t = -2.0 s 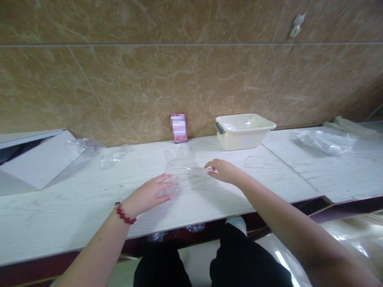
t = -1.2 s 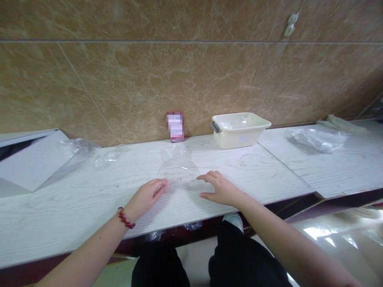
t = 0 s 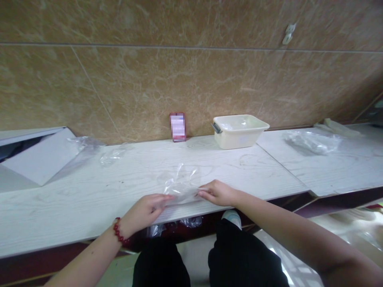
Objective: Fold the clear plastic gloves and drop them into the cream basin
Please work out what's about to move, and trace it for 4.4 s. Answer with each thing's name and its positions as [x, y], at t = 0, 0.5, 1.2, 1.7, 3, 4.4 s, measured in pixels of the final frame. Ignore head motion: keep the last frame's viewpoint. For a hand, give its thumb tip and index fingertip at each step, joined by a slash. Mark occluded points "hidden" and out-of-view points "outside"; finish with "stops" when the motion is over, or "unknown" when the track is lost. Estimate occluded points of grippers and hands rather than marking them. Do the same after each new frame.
clear plastic glove: [180, 186] [181, 179] [182, 173] [182, 173] [182, 175] [185, 168]
left hand: [166, 204]/[176, 198] [169, 176]/[168, 179] [173, 170]/[170, 168] [175, 166]/[174, 162] [173, 169]/[174, 164] [178, 167]/[181, 161]
right hand: [200, 194]/[194, 198] [195, 174]/[194, 175] [196, 168]/[195, 165] [198, 165]/[195, 163] [196, 164]/[196, 159] [198, 163]/[197, 155]

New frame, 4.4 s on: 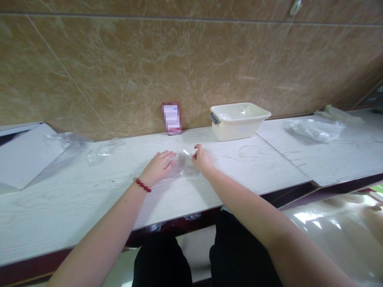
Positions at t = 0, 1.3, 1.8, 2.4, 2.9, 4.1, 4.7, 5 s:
clear plastic glove: [181, 163] [179, 167] [173, 165] [187, 164] [187, 165] [188, 166] [188, 163] [184, 152]
left hand: [173, 162]/[176, 155] [173, 175]/[176, 165] [158, 173]/[159, 165] [191, 163]/[188, 156] [181, 161]/[177, 154] [189, 175]/[189, 160] [181, 168]/[188, 162] [173, 154]/[183, 153]
right hand: [195, 156]/[194, 148] [186, 167]/[186, 157] [186, 167]/[188, 156] [188, 168]/[188, 156] [193, 163]/[198, 152] [197, 176]/[198, 176] [193, 160]/[192, 159] [206, 131]/[196, 133]

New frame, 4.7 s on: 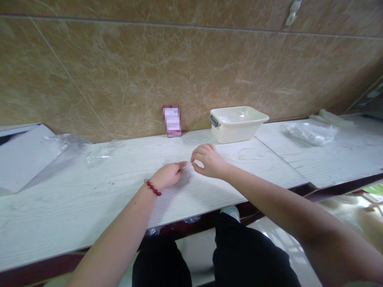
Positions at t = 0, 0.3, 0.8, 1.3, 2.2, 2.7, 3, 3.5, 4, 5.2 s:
clear plastic glove: [189, 166] [185, 154] [180, 161] [183, 160] [186, 161] [186, 156] [180, 155] [179, 156] [182, 157] [183, 158]
left hand: [182, 170]/[189, 164] [175, 157]/[185, 155] [171, 152]/[177, 150] [174, 159]/[177, 149] [173, 158]/[175, 149] [175, 156]/[177, 152] [171, 152]/[169, 148] [171, 152]/[169, 148] [172, 153]/[170, 149] [177, 158]/[177, 151]
right hand: [195, 163]/[193, 161] [207, 134]/[197, 136] [196, 144]/[186, 151] [192, 155]/[189, 153] [193, 151]/[194, 150] [194, 149]/[196, 144] [192, 149]/[194, 152] [188, 154]/[189, 158] [189, 155]/[192, 157] [191, 157]/[188, 144]

